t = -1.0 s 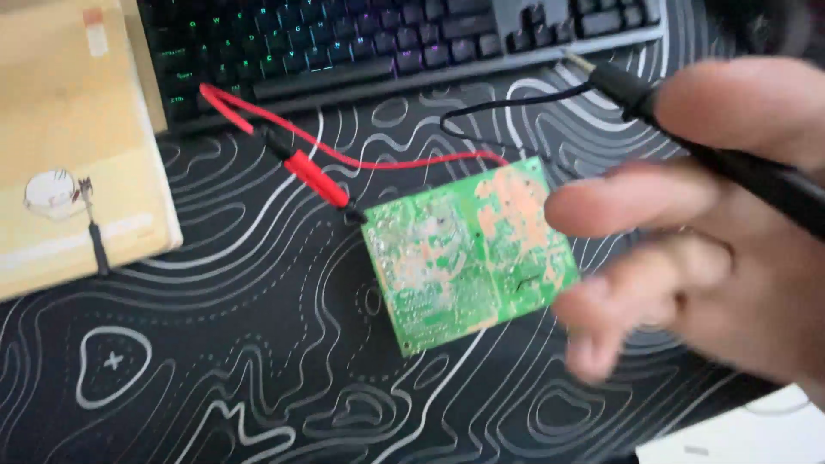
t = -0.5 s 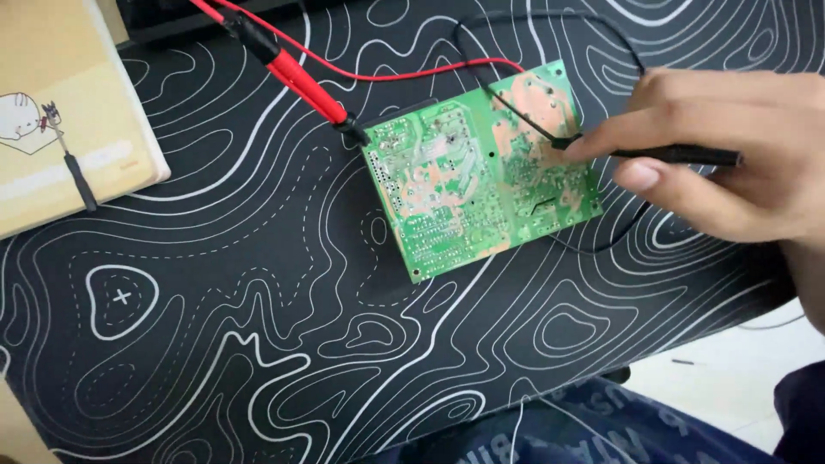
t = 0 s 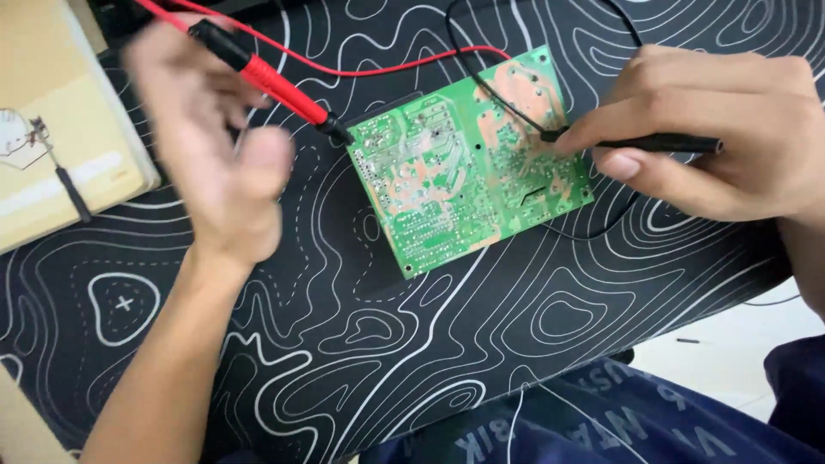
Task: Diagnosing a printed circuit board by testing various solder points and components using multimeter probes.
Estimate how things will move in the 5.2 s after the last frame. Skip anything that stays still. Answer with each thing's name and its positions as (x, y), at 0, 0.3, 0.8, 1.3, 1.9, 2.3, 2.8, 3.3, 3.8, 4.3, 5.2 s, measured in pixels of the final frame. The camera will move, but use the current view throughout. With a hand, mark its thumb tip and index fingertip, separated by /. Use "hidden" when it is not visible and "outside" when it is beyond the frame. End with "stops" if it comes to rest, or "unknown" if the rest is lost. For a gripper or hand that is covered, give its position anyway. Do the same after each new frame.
red multimeter probe: (273, 82) (270, 83) (273, 120) (255, 130) (338, 186) (363, 200) (350, 185) (302, 150) (238, 115) (270, 117) (271, 113)
black multimeter probe: (634, 140) (633, 140) (624, 108) (617, 81) (583, 144) (578, 154) (576, 169) (561, 177) (569, 166) stops
left hand: (270, 138)/(221, 39) (321, 108)/(334, 114) (334, 127)/(337, 136) (323, 122)/(331, 122) (393, 171)/(394, 164) (413, 186)/(418, 161) (391, 185)/(402, 165) (354, 148)/(364, 125) (292, 115)/(315, 119) (315, 125)/(338, 121) (314, 130)/(339, 121)

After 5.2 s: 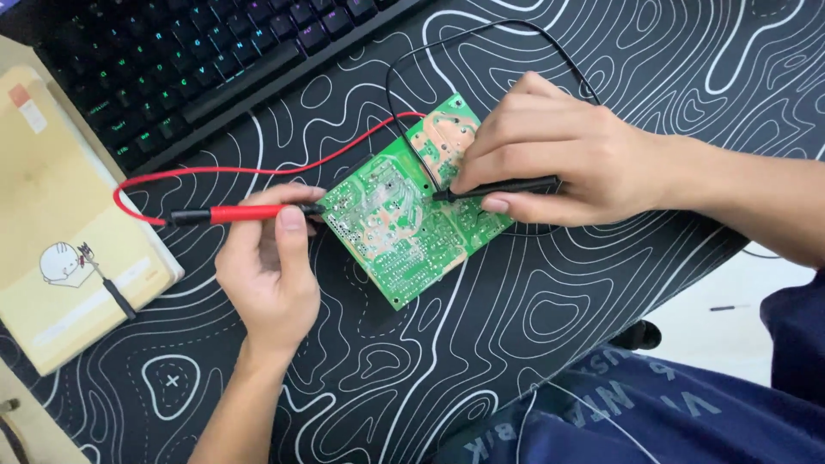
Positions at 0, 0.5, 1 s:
red multimeter probe: (242, 214) (233, 221) (252, 201)

